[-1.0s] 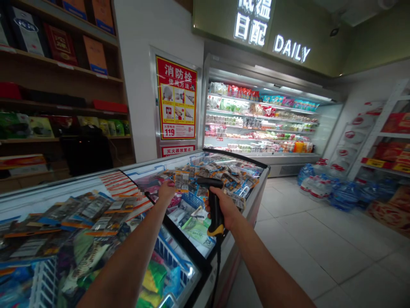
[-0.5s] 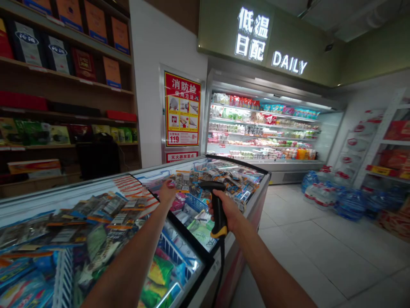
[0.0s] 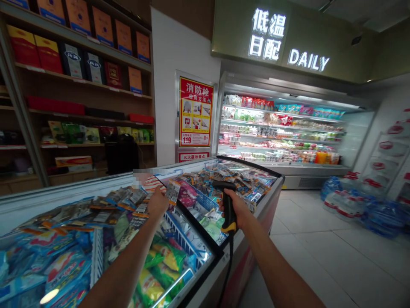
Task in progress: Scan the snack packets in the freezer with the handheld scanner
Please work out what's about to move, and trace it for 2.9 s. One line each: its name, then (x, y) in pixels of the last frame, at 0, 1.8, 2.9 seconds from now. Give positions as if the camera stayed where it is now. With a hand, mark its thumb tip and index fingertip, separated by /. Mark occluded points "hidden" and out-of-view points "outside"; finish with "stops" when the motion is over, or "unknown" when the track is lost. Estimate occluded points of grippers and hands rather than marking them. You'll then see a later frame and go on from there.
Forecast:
black and yellow handheld barcode scanner: (228, 205) (253, 211) (240, 212)
left hand: (164, 194)/(162, 186) (216, 204)/(217, 203) unknown
right hand: (225, 189)/(222, 197) (250, 197)/(246, 203) (236, 197)/(234, 203)

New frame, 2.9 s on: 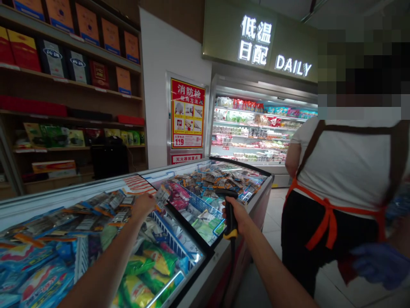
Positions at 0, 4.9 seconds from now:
black and yellow handheld barcode scanner: (230, 212) (244, 209)
right hand: (227, 197)/(224, 204) (234, 195)/(233, 202)

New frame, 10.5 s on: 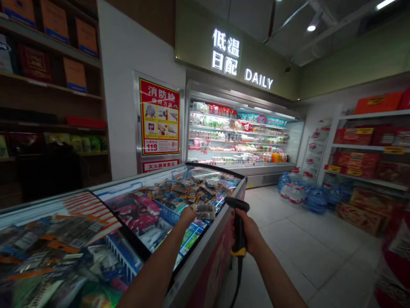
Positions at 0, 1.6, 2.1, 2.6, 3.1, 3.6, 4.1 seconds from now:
black and yellow handheld barcode scanner: (239, 224) (201, 213) (204, 213) (207, 212) (205, 215) (200, 219) (192, 230)
clear snack packet with barcode label: (204, 211) (82, 228) hidden hidden hidden hidden hidden
clear snack packet with orange edges: hidden hidden hidden (190, 198) (191, 197) (183, 203) (173, 205)
left hand: (198, 217)/(197, 215) (72, 215)/(69, 218) (141, 201)/(139, 198) (187, 197)/(184, 198) (187, 196)/(186, 195) (182, 202)/(180, 200) (174, 208)/(171, 207)
right hand: (236, 209)/(233, 214) (198, 199)/(198, 206) (203, 201)/(202, 208) (207, 200)/(205, 209) (205, 201)/(203, 208) (200, 203)/(197, 210) (193, 211)/(188, 220)

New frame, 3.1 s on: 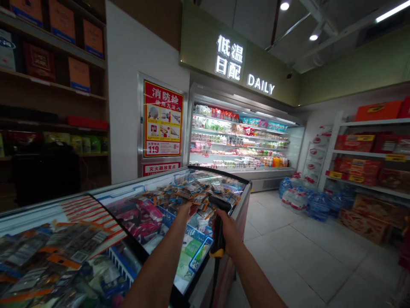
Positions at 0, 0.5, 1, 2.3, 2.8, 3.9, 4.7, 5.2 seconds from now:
black and yellow handheld barcode scanner: (218, 225) (214, 230) (207, 242) (196, 210) (184, 221) (188, 221) (192, 220) (186, 223)
clear snack packet with orange edges: (198, 204) (190, 210) (181, 212) hidden hidden hidden hidden hidden
clear snack packet with orange edges: hidden hidden hidden hidden (160, 198) hidden (110, 229) (110, 229)
clear snack packet with blue edges: hidden hidden hidden hidden hidden hidden (178, 215) (170, 207)
left hand: (194, 202)/(193, 201) (189, 208)/(187, 207) (181, 215)/(178, 215) unknown
right hand: (218, 209)/(215, 217) (213, 212)/(210, 219) (207, 221)/(202, 231) (197, 202)/(194, 204) (186, 207)/(180, 217) (189, 208)/(186, 215) (192, 208)/(189, 214) (188, 209)/(183, 215)

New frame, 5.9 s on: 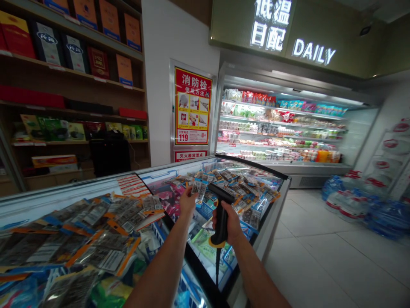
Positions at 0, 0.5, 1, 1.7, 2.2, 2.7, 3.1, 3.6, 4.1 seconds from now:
black and yellow handheld barcode scanner: (221, 216) (223, 215) (229, 225) (230, 199) (236, 204) (239, 204) (230, 205) (225, 200) (233, 192)
clear snack packet with blue edges: (198, 191) (196, 189) (196, 191) (195, 193) (195, 193) (195, 194) (195, 195) (196, 200) (197, 199)
left hand: (198, 193)/(196, 187) (194, 195)/(192, 188) (197, 196)/(194, 189) (195, 195)/(191, 191) (193, 196)/(189, 190) (195, 195)/(188, 190) (193, 195)/(188, 189) (193, 200)/(191, 196) (193, 199)/(190, 196)
right hand: (222, 201)/(215, 206) (224, 201)/(217, 205) (225, 203)/(219, 209) (223, 183)/(219, 192) (231, 192)/(225, 199) (234, 193)/(228, 199) (226, 195)/(221, 202) (223, 189)/(219, 196) (230, 182)/(226, 188)

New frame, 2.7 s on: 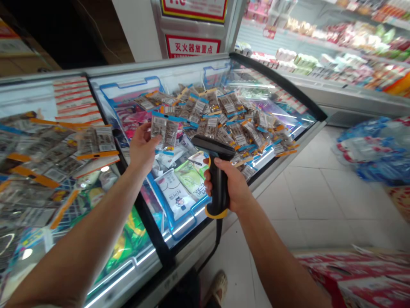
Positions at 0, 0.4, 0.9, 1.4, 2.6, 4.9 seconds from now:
black and yellow handheld barcode scanner: (218, 176) (203, 176) (198, 165) (214, 158) (208, 166) hidden
clear snack packet with blue edges: (165, 133) (163, 135) (167, 141) (168, 139) outside hidden
left hand: (162, 135)/(154, 124) (158, 135)/(152, 123) (160, 142)/(162, 133) (160, 141)/(160, 132) (21, 185)/(11, 163) unknown
right hand: (215, 158)/(206, 162) (200, 159)/(193, 163) (198, 145)/(193, 150) (215, 136)/(207, 141) (206, 142)/(198, 150) unknown

